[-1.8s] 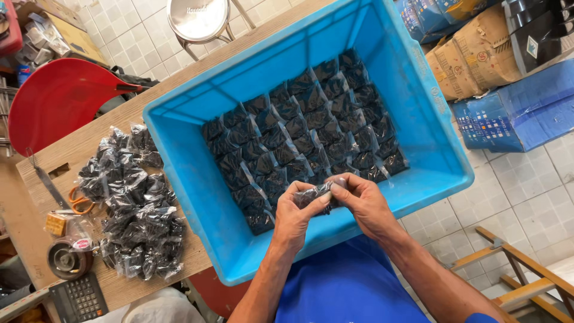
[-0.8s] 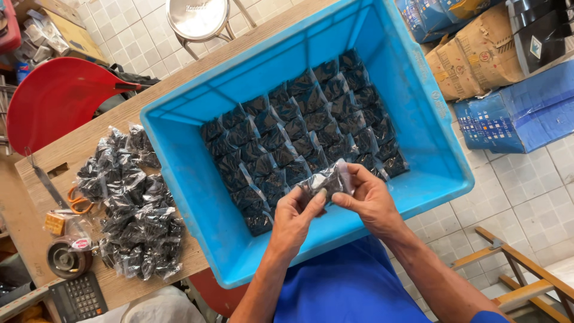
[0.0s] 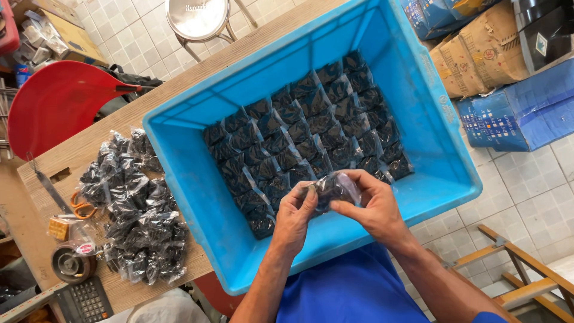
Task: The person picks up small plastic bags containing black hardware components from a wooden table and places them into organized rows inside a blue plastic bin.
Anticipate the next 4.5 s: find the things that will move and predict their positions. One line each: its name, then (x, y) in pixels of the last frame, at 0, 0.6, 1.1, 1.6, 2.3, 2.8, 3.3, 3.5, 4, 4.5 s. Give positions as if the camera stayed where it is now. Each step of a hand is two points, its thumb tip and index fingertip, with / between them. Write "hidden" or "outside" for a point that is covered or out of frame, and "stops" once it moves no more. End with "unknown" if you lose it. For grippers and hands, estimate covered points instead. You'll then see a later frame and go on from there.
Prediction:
small plastic bag of black hardware: (334, 190) (331, 186) (324, 194) (330, 193) (375, 156) (379, 152) hidden hidden hidden hidden
left hand: (316, 189)/(323, 185) (295, 183)/(323, 177) (338, 207)/(325, 198) (331, 185)/(327, 186) (391, 159)/(379, 152) (405, 163)/(382, 140) (387, 187)/(392, 155) (385, 186)/(394, 151) (376, 174)/(388, 150) (166, 209)/(158, 206)
right hand: (326, 204)/(334, 178) (333, 189)/(335, 163) (328, 190)/(328, 174) (345, 185)/(351, 181) (438, 177)/(440, 176) (428, 174)/(429, 173) (426, 176)/(428, 174) (425, 177)/(426, 175) (406, 176)/(407, 170) (265, 223)/(282, 234)

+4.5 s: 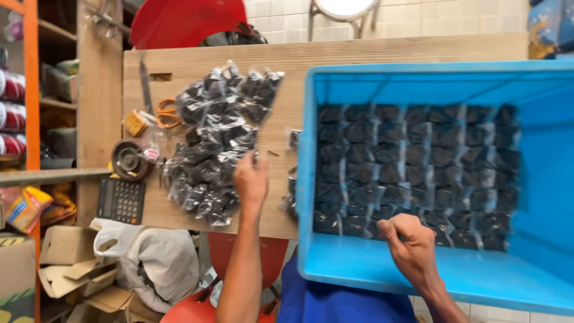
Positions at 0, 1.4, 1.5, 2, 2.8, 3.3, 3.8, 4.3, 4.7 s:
small plastic bag of black hardware: (292, 182) (286, 203) (267, 195) (357, 188) (441, 207) (449, 198) (440, 205) (440, 200) (455, 208)
small plastic bag of black hardware: (291, 205) (254, 202) (235, 198) (278, 191) (433, 242) (467, 236) (459, 232) (448, 232) (460, 238)
left hand: (262, 158)/(253, 151) (270, 207)/(257, 196) (258, 202)/(244, 194) (263, 164)/(283, 180) (445, 224)/(431, 219) (449, 196)/(443, 197) (442, 199)/(435, 201) (446, 208)/(438, 203) (456, 206)/(451, 212)
right hand: (380, 224)/(386, 242) (288, 211)/(287, 193) (263, 213)/(266, 191) (349, 199)/(361, 179) (450, 208)/(450, 194) (466, 210)/(473, 183) (483, 203)/(458, 188) (450, 210)/(443, 191) (461, 216)/(464, 197)

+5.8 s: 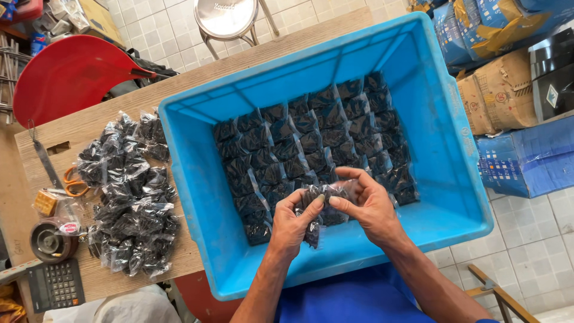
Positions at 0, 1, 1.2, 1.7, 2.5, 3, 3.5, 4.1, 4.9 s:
small plastic bag of black hardware: (328, 193) (366, 183) (370, 176) (366, 185) hidden hidden hidden hidden hidden
small plastic bag of black hardware: (311, 232) (344, 209) (352, 208) (338, 205) (326, 186) (322, 177) (335, 177) (341, 200) (351, 184)
left hand: (321, 195)/(318, 201) (355, 195)/(344, 199) (363, 195)/(356, 195) (336, 186)/(335, 193) (331, 189)/(325, 183) (330, 186)/(327, 181) (329, 186)/(315, 168) (356, 220)/(352, 206) (342, 197)/(334, 181)
right hand: (330, 201)/(338, 171) (372, 186)/(367, 176) (378, 179)/(373, 175) (363, 195)/(361, 186) (329, 200)/(331, 185) (328, 197)/(334, 175) (330, 190)/(336, 184) (336, 202)/(335, 183) (349, 187)/(349, 181)

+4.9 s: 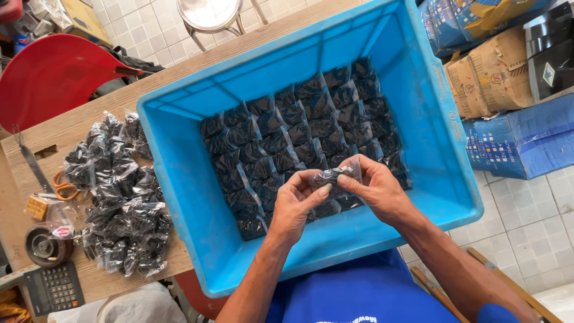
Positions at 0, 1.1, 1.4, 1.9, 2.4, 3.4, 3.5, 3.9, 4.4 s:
small plastic bag of black hardware: (335, 175) (393, 181) (395, 178) (396, 178) hidden hidden hidden (391, 186) (391, 186)
small plastic bag of black hardware: hidden hidden hidden hidden hidden (152, 211) (151, 210) (119, 216) (281, 194)
left hand: (329, 188)/(322, 172) (392, 186)/(384, 183) (399, 183)/(393, 181) (392, 194)/(406, 172) (376, 183)/(389, 163) (156, 219)/(142, 214) (159, 217)/(145, 211) (121, 233)/(125, 225) (285, 199)/(283, 189)
right hand: (337, 178)/(337, 171) (417, 156)/(419, 141) (417, 160)/(417, 148) (414, 164)/(414, 154) (386, 167)/(388, 155) (149, 210)/(161, 193) (144, 213)/(161, 190) (113, 236)/(117, 220) (279, 209)/(289, 198)

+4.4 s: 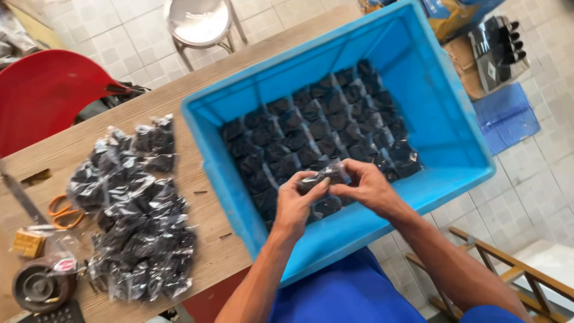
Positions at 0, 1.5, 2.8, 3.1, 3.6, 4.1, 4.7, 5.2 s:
small plastic bag of black hardware: (323, 178) (373, 174) hidden hidden hidden hidden hidden hidden
small plastic bag of black hardware: hidden hidden (222, 179) (194, 214) (310, 192) (318, 177) (328, 181) (323, 182)
left hand: (327, 183)/(320, 175) (348, 181)/(342, 186) (225, 187)/(215, 176) (216, 217)/(200, 210) (279, 224)/(269, 179) (319, 175)/(312, 175) (339, 194)/(325, 187) (322, 183)/(309, 181)
right hand: (326, 190)/(332, 180) (372, 174)/(371, 174) (281, 221)/(281, 218) (239, 223)/(230, 201) (315, 176)/(312, 180) (334, 171)/(325, 157) (352, 165)/(342, 163) (332, 196)/(328, 183)

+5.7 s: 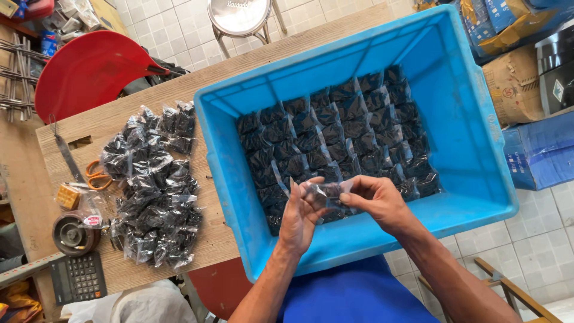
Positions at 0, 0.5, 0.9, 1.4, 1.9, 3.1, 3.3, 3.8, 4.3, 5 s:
small plastic bag of black hardware: (326, 194) (326, 195) (344, 193) (354, 196) (363, 198) hidden hidden hidden hidden hidden
small plastic bag of black hardware: hidden hidden hidden hidden hidden hidden hidden (183, 202) (185, 210) (166, 220)
left hand: (291, 183)/(321, 180) (338, 199)/(328, 188) (345, 195)/(338, 185) (363, 197)/(354, 194) (371, 207)/(360, 198) (336, 191)/(351, 184) (186, 184)/(184, 177) (213, 196)/(204, 190) (193, 221)/(171, 211) (186, 236)/(173, 214)
right hand: (340, 197)/(343, 195) (335, 202)/(335, 182) (349, 206)/(348, 186) (418, 168)/(426, 154) (411, 171)/(417, 158) (407, 177)/(411, 164) (335, 190)/(332, 172) (192, 190)/(186, 181) (185, 208)/(184, 194) (170, 214)/(171, 194)

